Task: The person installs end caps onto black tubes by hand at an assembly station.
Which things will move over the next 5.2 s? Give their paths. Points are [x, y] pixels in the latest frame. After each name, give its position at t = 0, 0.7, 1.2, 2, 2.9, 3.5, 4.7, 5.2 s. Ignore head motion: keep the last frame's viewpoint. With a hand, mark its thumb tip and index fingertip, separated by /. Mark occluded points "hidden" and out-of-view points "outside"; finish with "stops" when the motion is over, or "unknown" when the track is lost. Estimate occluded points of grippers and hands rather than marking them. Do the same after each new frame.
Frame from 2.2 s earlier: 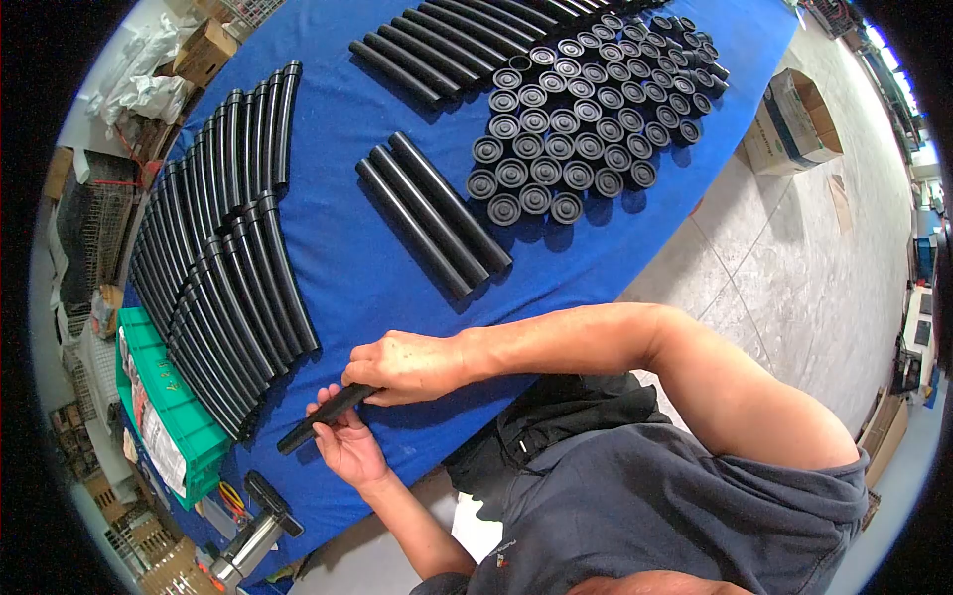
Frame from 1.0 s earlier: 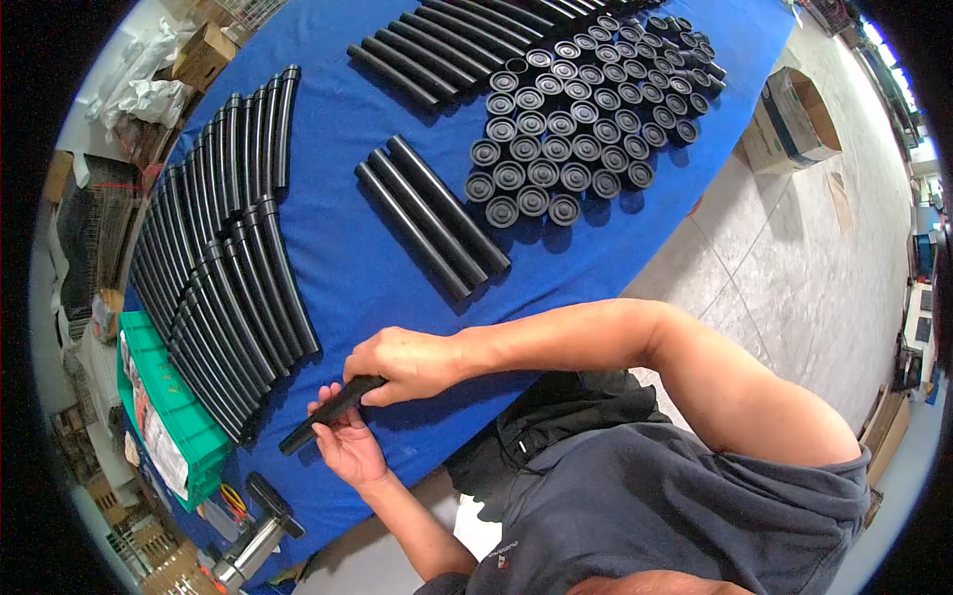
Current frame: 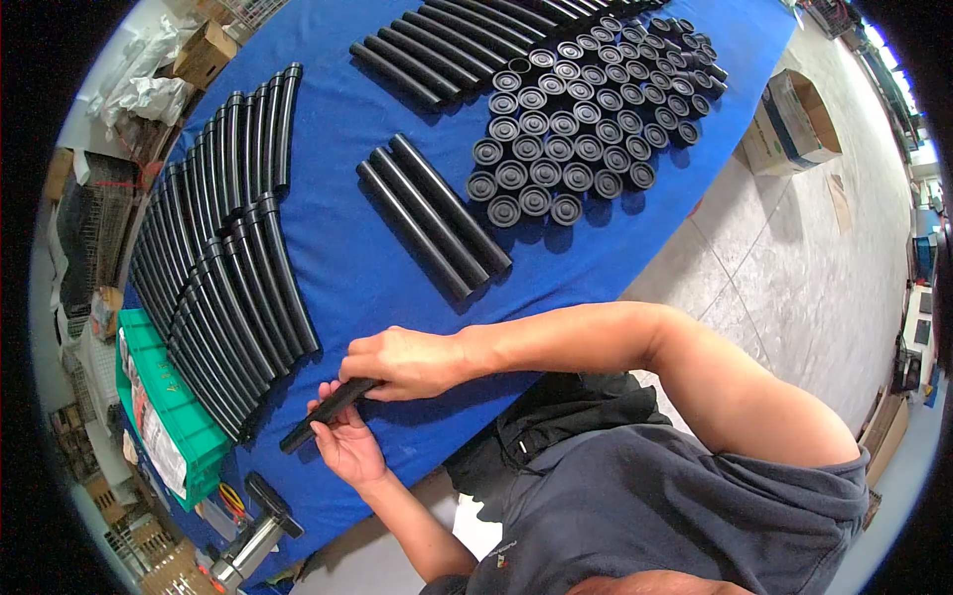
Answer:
black tube with end cap: [329, 409] [328, 406] [328, 407] [157, 244] [189, 204] [189, 193] hidden hidden
round black end cap: [481, 186] [481, 186] [481, 186] [481, 186] [481, 186] [481, 186] [482, 178] [337, 222]
left hand: [309, 427]/[310, 401] [311, 429]/[314, 404] [344, 445]/[327, 440] [156, 247]/[146, 248] [187, 198]/[172, 202] [191, 177]/[175, 188] [479, 199]/[473, 174] [350, 232]/[320, 216]
right hand: [365, 404]/[352, 378] [369, 395]/[351, 371] [360, 382]/[355, 369] [353, 386]/[335, 350] [352, 390]/[340, 362] [363, 393]/[357, 385] [387, 405]/[388, 398] [386, 409]/[379, 398]

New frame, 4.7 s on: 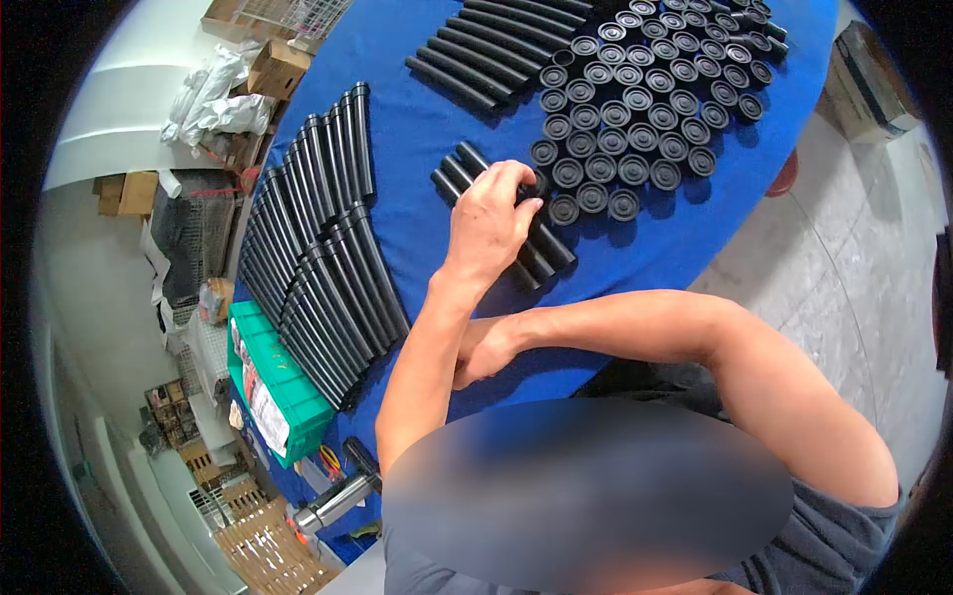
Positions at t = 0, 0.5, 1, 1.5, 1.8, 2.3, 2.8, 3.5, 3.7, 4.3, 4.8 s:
black tube: [485, 231] [485, 231] [485, 231] [478, 239] [424, 243] [441, 372] [439, 379] [441, 377] [439, 380] [403, 400] [430, 380]
round black end cap: [530, 184] [417, 226] stops
left hand: [535, 201]/[526, 179] [430, 233]/[402, 222] [469, 254]/[479, 229] [490, 240]/[487, 231] [440, 243]/[430, 232] [425, 387]/[425, 378] [448, 388]/[420, 378] [447, 397]/[431, 384] [451, 404]/[432, 385] [389, 413]/[390, 395] [439, 388]/[407, 382]
right hand: [459, 385]/[463, 379] [460, 388]/[457, 378] [472, 392]/[465, 383] [471, 391]/[467, 383] [468, 390]/[465, 380] [451, 386]/[414, 366] [454, 391]/[428, 380] [454, 393]/[429, 385] [451, 392]/[427, 385] [451, 399]/[417, 377] [449, 381]/[428, 371]

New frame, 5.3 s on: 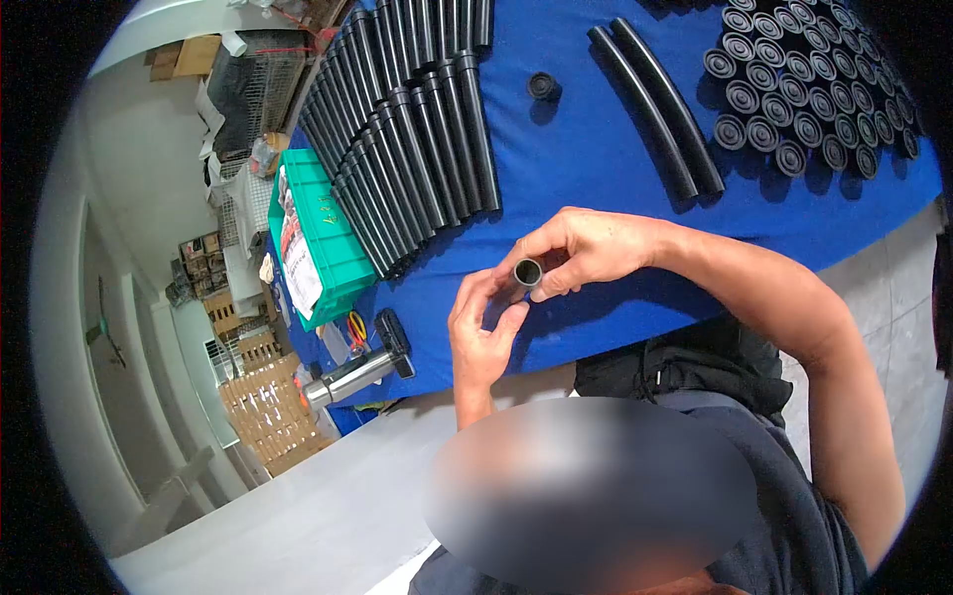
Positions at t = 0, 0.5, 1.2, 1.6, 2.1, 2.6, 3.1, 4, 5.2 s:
black tube: [511, 290] [514, 283] [482, 276] [471, 285] [469, 287] [476, 285] [474, 284] [496, 270] [500, 272]
round black end cap: [543, 88] [543, 88] [543, 88] [538, 131] [529, 198] [545, 233] [540, 240] [564, 234] [551, 246]
left hand: [521, 300]/[506, 279] [515, 301]/[506, 276] [493, 275]/[497, 249] [487, 275]/[485, 255] [496, 279]/[483, 259] [507, 271]/[488, 256] [503, 270]/[488, 256] [478, 287]/[468, 268] [473, 291]/[469, 270]
right hand: [541, 300]/[499, 281] [538, 299]/[506, 274] [530, 245]/[523, 208] [530, 90]/[501, 66] [529, 215]/[520, 183] [546, 252]/[535, 225] [540, 260]/[528, 227] [553, 259]/[540, 229] [549, 274]/[537, 243]

